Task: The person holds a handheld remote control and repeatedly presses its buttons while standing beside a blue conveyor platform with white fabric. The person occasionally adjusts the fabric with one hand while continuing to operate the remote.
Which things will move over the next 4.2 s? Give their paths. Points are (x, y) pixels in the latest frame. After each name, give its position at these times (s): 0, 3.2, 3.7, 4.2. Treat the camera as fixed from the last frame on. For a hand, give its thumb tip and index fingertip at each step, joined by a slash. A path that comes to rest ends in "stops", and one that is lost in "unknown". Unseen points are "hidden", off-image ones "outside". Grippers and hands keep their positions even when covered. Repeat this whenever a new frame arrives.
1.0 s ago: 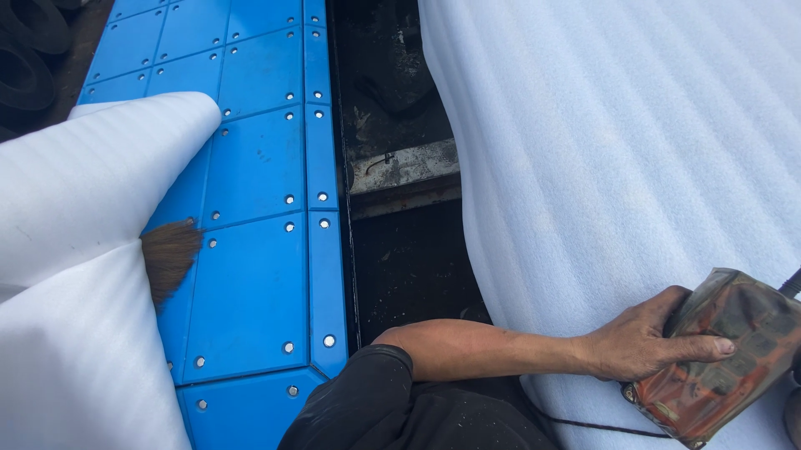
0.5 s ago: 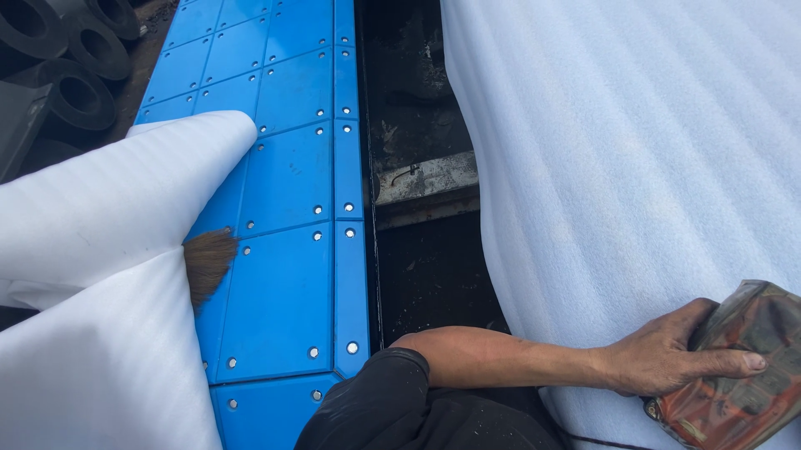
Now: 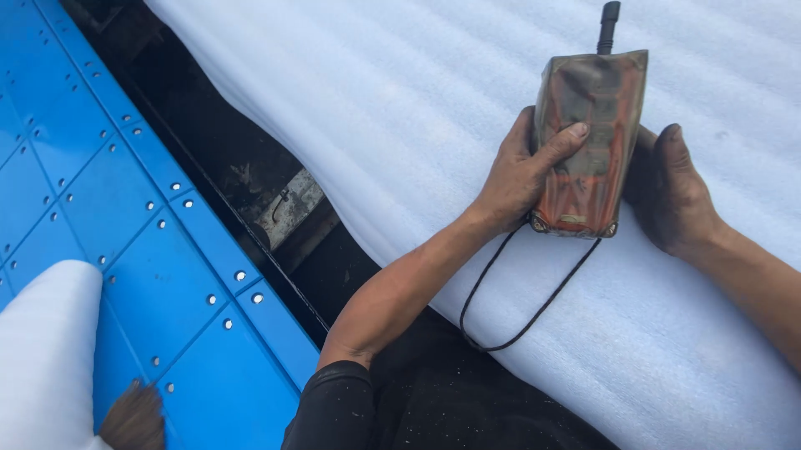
orange remote control in plastic cover: (588, 144) hidden (227, 415) outside

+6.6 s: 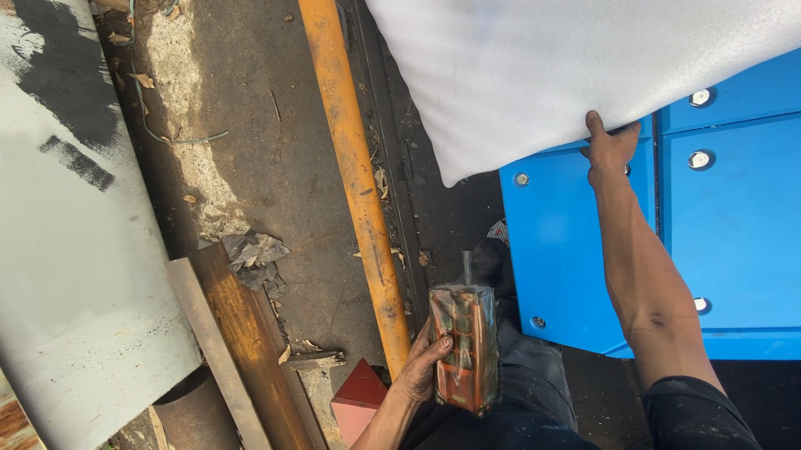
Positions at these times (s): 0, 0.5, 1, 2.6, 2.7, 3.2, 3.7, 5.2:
orange remote control in plastic cover: (464, 347) (460, 347) (462, 358) (449, 342) (448, 339) (468, 174) outside (680, 357)
loose crumpled white foam sheet: (557, 65) (553, 81) (555, 83) (537, 58) (578, 54) (672, 34) (771, 13) outside
left hand: (449, 340)/(450, 306) (445, 341)/(442, 307) (449, 348)/(447, 315) (439, 339)/(435, 312) (434, 332)/(429, 306) (459, 168)/(454, 153) outside (712, 343)/(723, 333)
right hand: (587, 117)/(632, 117) (582, 117)/(630, 114) (575, 120)/(622, 113) (678, 2)/outside (709, 44)/(736, 24) unknown

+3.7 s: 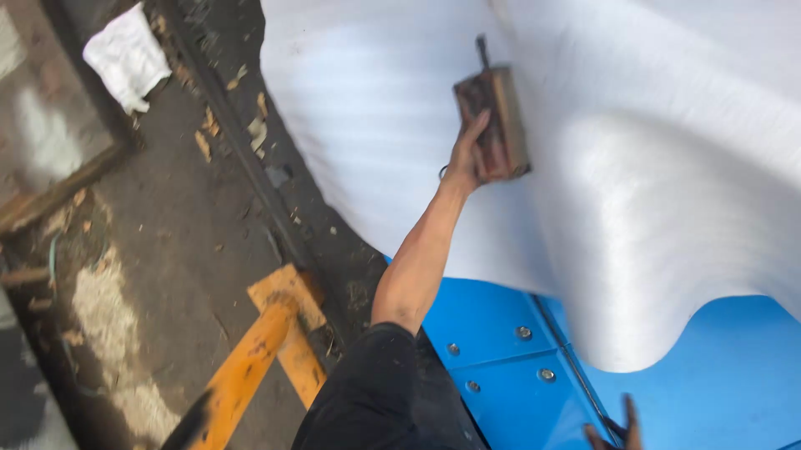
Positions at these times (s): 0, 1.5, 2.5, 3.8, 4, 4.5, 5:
orange remote control in plastic cover: (493, 124) outside outside outside outside outside outside
loose crumpled white foam sheet: (563, 162) outside stops
left hand: (487, 114)/(489, 93) outside outside outside outside outside outside
right hand: (572, 441)/(615, 412) outside outside outside outside outside outside

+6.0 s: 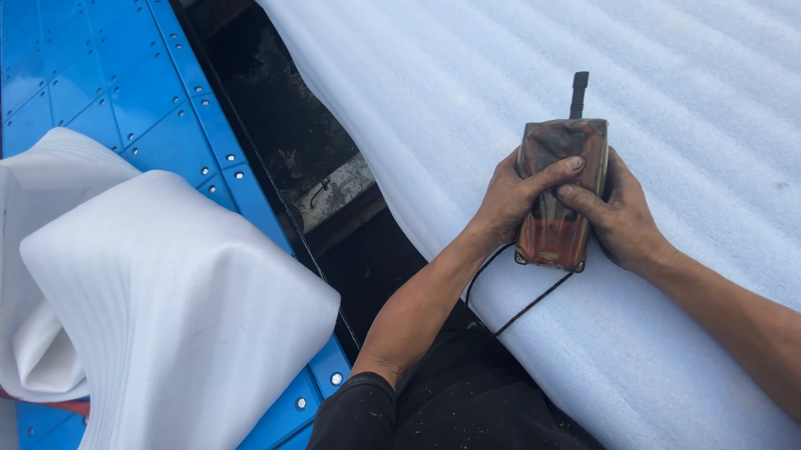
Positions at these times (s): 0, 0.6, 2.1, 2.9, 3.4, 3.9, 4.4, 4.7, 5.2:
orange remote control in plastic cover: (559, 194) (559, 195) (561, 211) (563, 219) (562, 223) (560, 223) (561, 223) (556, 217) (549, 201)
left hand: (581, 167)/(575, 151) (565, 167)/(566, 156) (544, 171)/(557, 162) (565, 214)/(563, 173) (564, 208)/(560, 173) (561, 205)/(558, 172) (570, 225)/(561, 179) (570, 220)/(556, 183) (559, 224)/(547, 194)
right hand: (565, 191)/(579, 145) (564, 189)/(575, 150) (578, 177)/(577, 162) (583, 177)/(586, 167) (578, 175)/(578, 166) (576, 172)/(576, 162) (573, 177)/(576, 168) (567, 169)/(567, 153) (556, 170)/(564, 156)

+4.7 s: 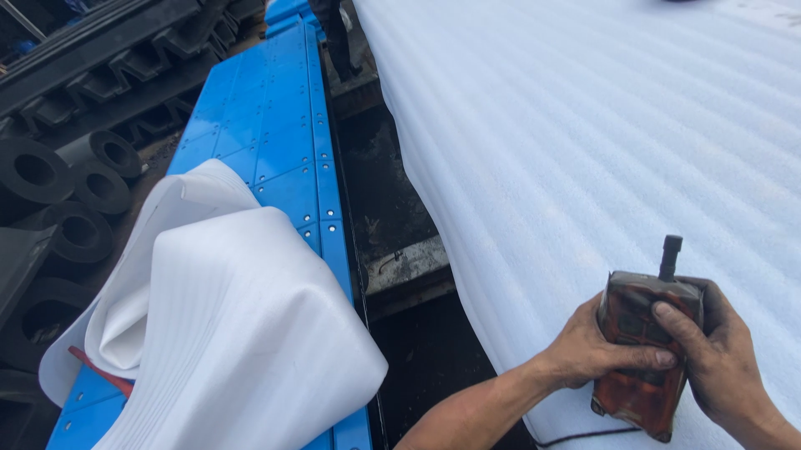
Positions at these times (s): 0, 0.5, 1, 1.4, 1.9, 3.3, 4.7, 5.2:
orange remote control in plastic cover: (646, 354) (639, 336) (651, 357) (650, 363) (651, 362) (640, 356) (631, 326) (636, 328)
left hand: (663, 359)/(649, 319) (649, 361)/(637, 328) (652, 369)/(650, 344) (653, 364)/(650, 347) (646, 364)/(647, 336) (631, 359)/(631, 328) stops
right hand: (663, 309)/(664, 294) (650, 308)/(659, 296) (664, 313)/(676, 303) (666, 318)/(672, 307) (667, 317)/(673, 307) (657, 307)/(663, 302) (636, 306)/(650, 300) (638, 308)/(653, 303)

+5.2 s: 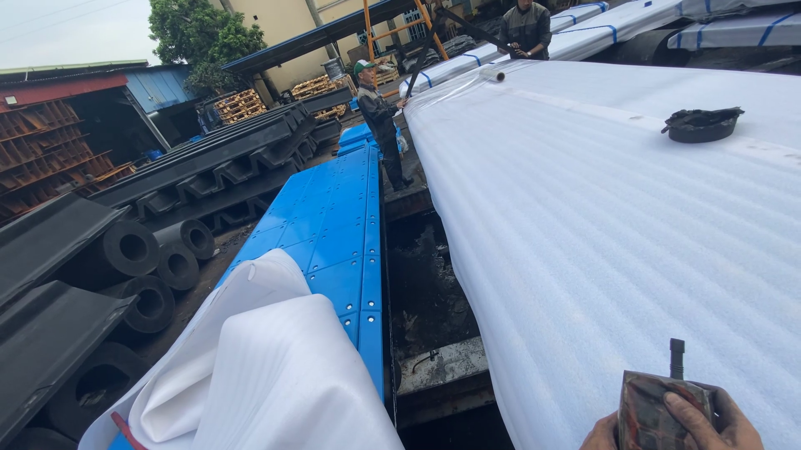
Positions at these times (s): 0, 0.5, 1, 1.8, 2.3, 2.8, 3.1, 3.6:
orange remote control in plastic cover: (666, 415) (664, 424) outside outside outside outside stops
left hand: (653, 433)/(655, 414) (661, 439)/(661, 425) (661, 439)/(662, 434) outside/(672, 435) (662, 444)/(674, 441) (663, 447)/(675, 445) stops
right hand: (672, 397)/(689, 396) (675, 390)/(686, 391) (673, 397)/(678, 396) (703, 407)/(704, 408) (703, 410)/(704, 411) (703, 414)/(704, 415) (705, 416)/(705, 416) (707, 419)/(710, 419)

